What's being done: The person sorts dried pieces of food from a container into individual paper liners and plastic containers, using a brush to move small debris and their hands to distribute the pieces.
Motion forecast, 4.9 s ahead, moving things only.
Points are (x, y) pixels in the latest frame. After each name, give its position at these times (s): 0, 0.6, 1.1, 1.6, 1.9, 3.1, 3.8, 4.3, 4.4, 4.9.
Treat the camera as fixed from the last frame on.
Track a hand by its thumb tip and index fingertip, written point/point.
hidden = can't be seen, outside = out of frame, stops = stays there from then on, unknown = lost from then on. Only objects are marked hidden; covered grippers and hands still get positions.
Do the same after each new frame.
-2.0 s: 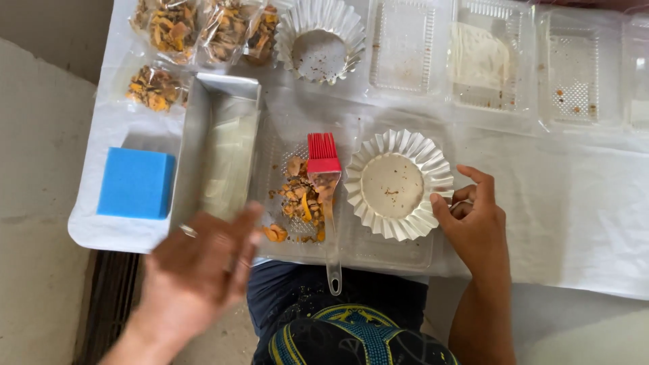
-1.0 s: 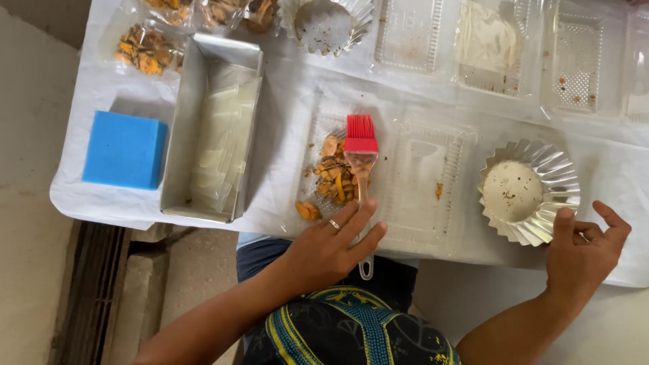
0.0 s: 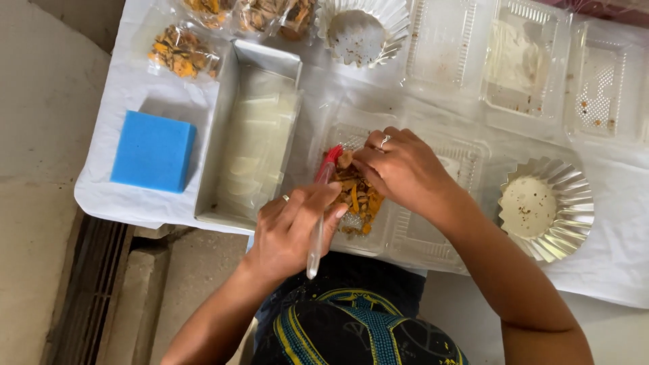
red silicone brush with clear handle: (321, 206) (349, 229) (319, 231) (300, 234) (319, 235) (306, 219) (308, 241) (302, 232) (300, 230) (292, 233)
pinch of dried orange slices: (346, 160) (396, 155) (454, 177) hidden hidden hidden hidden hidden hidden hidden
pinch of dried orange slices: hidden hidden hidden hidden hidden (368, 188) (395, 175) (444, 199) (445, 197) hidden
left hand: (342, 207)/(337, 194) (367, 233)/(367, 235) (336, 238)/(334, 230) (311, 242)/(316, 224) (334, 238)/(336, 225) (326, 227)/(319, 220) (324, 242)/(321, 237) (313, 237)/(310, 231) (312, 234)/(308, 230) (303, 234)/(300, 229)
right hand: (360, 162)/(360, 161) (410, 160)/(404, 170) (468, 189)/(467, 195) (373, 203)/(390, 190) (387, 197)/(386, 198) (377, 189)/(384, 180) (401, 184)/(404, 184) (455, 205)/(452, 198) (447, 195)/(454, 194) (375, 183)/(375, 181)

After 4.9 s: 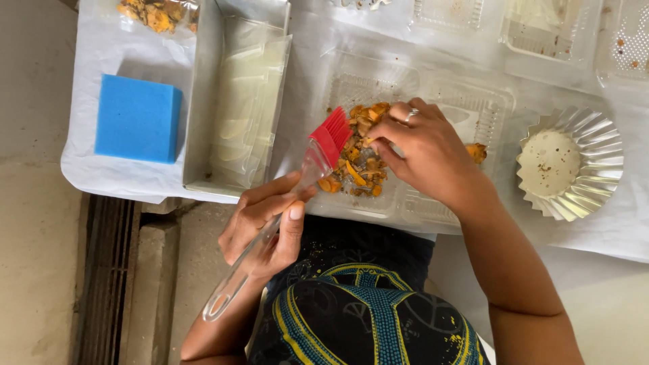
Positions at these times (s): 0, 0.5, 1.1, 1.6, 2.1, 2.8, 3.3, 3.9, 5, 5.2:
red silicone brush with clear handle: (289, 201) (309, 204) (292, 193) (297, 205) (316, 202) (308, 202) (285, 197) (337, 204) (306, 210) (299, 212)
pinch of dried orange slices: (367, 140) (391, 143) (457, 158) hidden hidden hidden hidden hidden hidden hidden
pinch of dried orange slices: hidden hidden hidden (381, 108) (385, 120) (450, 147) hidden hidden hidden hidden
pinch of dried orange slices: hidden hidden hidden hidden hidden hidden (352, 140) (410, 124) (457, 129) hidden
left hand: (298, 201)/(295, 195) (318, 204)/(321, 199) (296, 198)/(301, 188) (302, 208)/(298, 208) (328, 211)/(327, 205) (314, 205)/(310, 201) (286, 203)/(280, 199) (348, 211)/(347, 208) (314, 214)/(312, 210) (311, 217)/(307, 213)
right hand: (378, 144)/(378, 142) (406, 150)/(407, 143) (463, 176)/(468, 166) (395, 115)/(378, 91) (389, 129)/(386, 119) (466, 159)/(466, 156) (354, 154)/(358, 117) (413, 129)/(411, 116) (430, 169)/(438, 144) (363, 193)/(366, 143)

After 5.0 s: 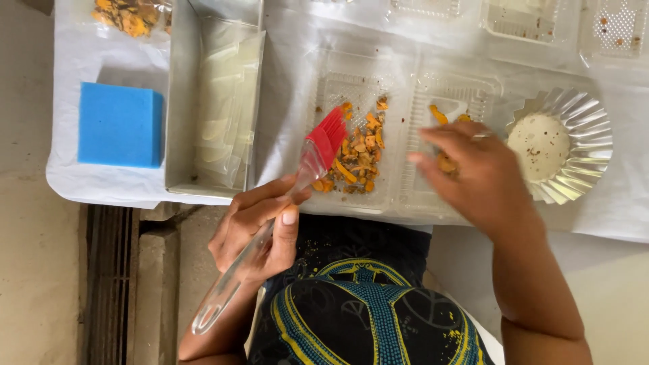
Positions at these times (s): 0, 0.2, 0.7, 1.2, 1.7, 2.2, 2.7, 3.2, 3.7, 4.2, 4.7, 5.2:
red silicone brush with clear handle: (284, 206) (277, 208) (289, 204) (329, 202) (316, 225) (280, 209) (280, 213) (285, 215) (320, 219) (323, 220) (295, 205) (259, 207)
pinch of dried orange slices: hidden (345, 165) (380, 123) (405, 109) (402, 124) (447, 109) hidden hidden hidden hidden hidden hidden
pinch of dried orange slices: hidden hidden hidden hidden hidden hidden hidden (367, 147) (380, 123) (391, 115) (465, 136) hidden
left hand: (292, 209)/(290, 206) (289, 212)/(284, 209) (300, 207)/(297, 201) (338, 207)/(344, 204) (326, 230)/(327, 220) (292, 211)/(288, 210) (285, 223)/(284, 215) (291, 224)/(292, 217) (328, 229)/(337, 217) (334, 232)/(323, 219) (306, 204)/(304, 200) (260, 213)/(257, 208)
right hand: (414, 158)/(421, 132) (351, 186)/(350, 136) (372, 138)/(368, 131) (396, 118)/(384, 105) (405, 131)/(393, 116) (464, 150)/(454, 116) (367, 158)/(346, 144) (367, 152)/(355, 131) (387, 133)/(386, 109) (392, 122)/(394, 100) (477, 151)/(471, 127) (316, 171)/(326, 95)

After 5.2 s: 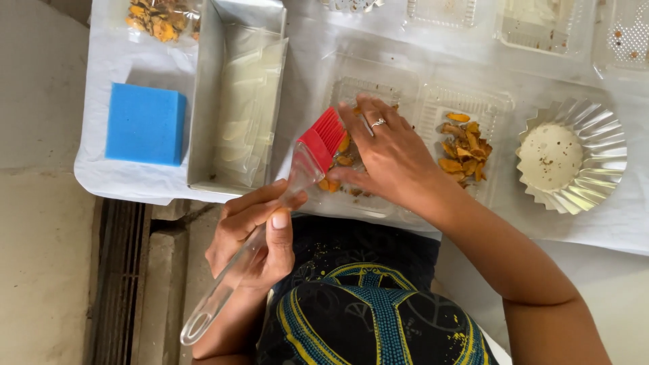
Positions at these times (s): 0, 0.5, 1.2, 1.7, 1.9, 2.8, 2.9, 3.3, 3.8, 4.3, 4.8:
red silicone brush with clear handle: (278, 207) (283, 201) (288, 202) (297, 205) (318, 206) (311, 203) (307, 198) (316, 187) (321, 181) (309, 177) (310, 176)
pinch of dried orange slices: hidden hidden (367, 152) (366, 145) (400, 123) (448, 153) hidden hidden hidden hidden hidden
left hand: (279, 212)/(276, 208) (288, 201)/(283, 195) (292, 203)/(290, 195) (301, 206)/(298, 199) (317, 223)/(334, 216) (319, 204)/(316, 203) (312, 201)/(312, 198) (327, 188)/(322, 183) (334, 178)/(328, 172) (315, 189)/(314, 175) (322, 200)/(315, 179)
right hand: (329, 177)/(341, 105) (335, 180)/(353, 143) (382, 172)/(373, 134) (376, 149)/(370, 146) (402, 134)/(401, 123) (445, 160)/(450, 135) (396, 182)/(416, 133) (399, 157)/(413, 110) (396, 138)/(382, 101) (345, 169)/(337, 141) (338, 150)/(344, 124)

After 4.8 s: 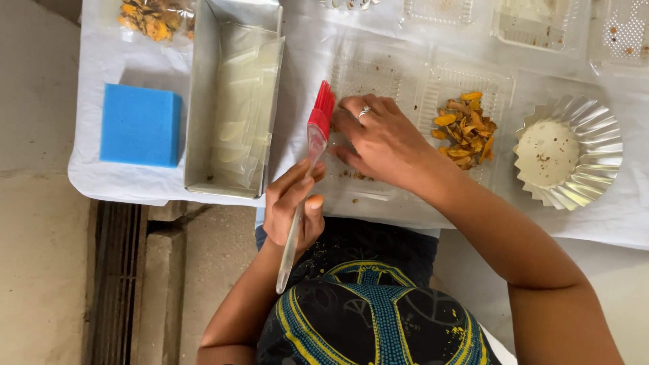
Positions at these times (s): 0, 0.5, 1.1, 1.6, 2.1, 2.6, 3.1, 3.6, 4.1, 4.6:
red silicone brush with clear handle: (308, 174) (310, 169) (311, 173) (309, 200) (327, 201) (304, 184) (317, 172) (314, 170) (315, 176) (326, 201)
pinch of dried orange slices: hidden (372, 140) (358, 144) (380, 123) (394, 120) (457, 144) hidden hidden hidden hidden
pinch of dried orange slices: hidden hidden hidden hidden hidden hidden (357, 141) (351, 143) (362, 141) (375, 127)
left hand: (320, 199)/(313, 177) (322, 190)/(315, 168) (320, 188)/(313, 169) (304, 228)/(309, 208) (334, 201)/(341, 198) (306, 194)/(305, 188) (328, 184)/(324, 164) (322, 180)/(322, 162) (324, 183)/(323, 167) (327, 222)/(331, 206)
right hand: (334, 148)/(340, 121) (383, 140)/(382, 128) (380, 151)/(366, 145) (395, 130)/(391, 116) (401, 126)/(400, 113) (467, 147)/(461, 136) (382, 164)/(378, 137) (348, 155)/(347, 129) (379, 152)/(363, 135) (382, 136)/(374, 119)

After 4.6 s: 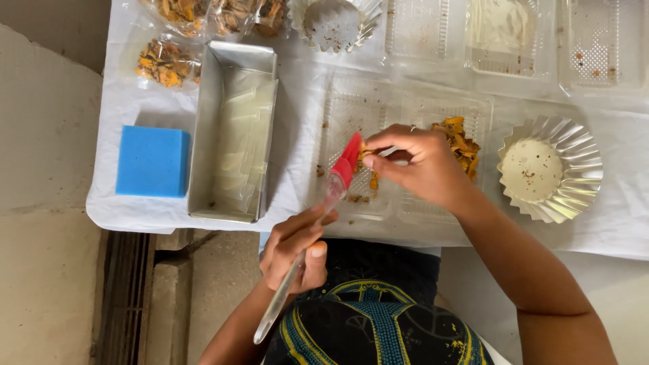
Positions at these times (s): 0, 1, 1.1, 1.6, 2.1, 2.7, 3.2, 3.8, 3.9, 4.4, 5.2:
red silicone brush with clear handle: (318, 223) (313, 217) (311, 212) (317, 201) (316, 200) (308, 200) (312, 199) (317, 203) (317, 203) (320, 205) (327, 230)
pinch of dried orange slices: (364, 154) (426, 148) (429, 146) hidden hidden hidden hidden hidden hidden hidden hidden
pinch of dried orange slices: hidden hidden hidden (364, 173) (364, 173) (358, 167) hidden hidden hidden hidden (386, 148)
left hand: (320, 243)/(323, 227) (316, 225)/(317, 214) (316, 222)/(315, 212) (328, 213)/(327, 196) (327, 208)/(328, 194) (315, 218)/(315, 199) (323, 217)/(320, 196) (327, 220)/(323, 200) (327, 221)/(324, 201) (329, 221)/(327, 201) (330, 235)/(331, 225)
right hand: (370, 162)/(362, 148) (432, 164)/(431, 145) (443, 168)/(441, 146) (376, 151)/(362, 116) (373, 202)/(371, 161) (368, 171)/(364, 153) (358, 179)/(346, 174) (359, 158)/(362, 155) (364, 156)/(372, 158) (379, 172)/(366, 165) (390, 144)/(385, 135)

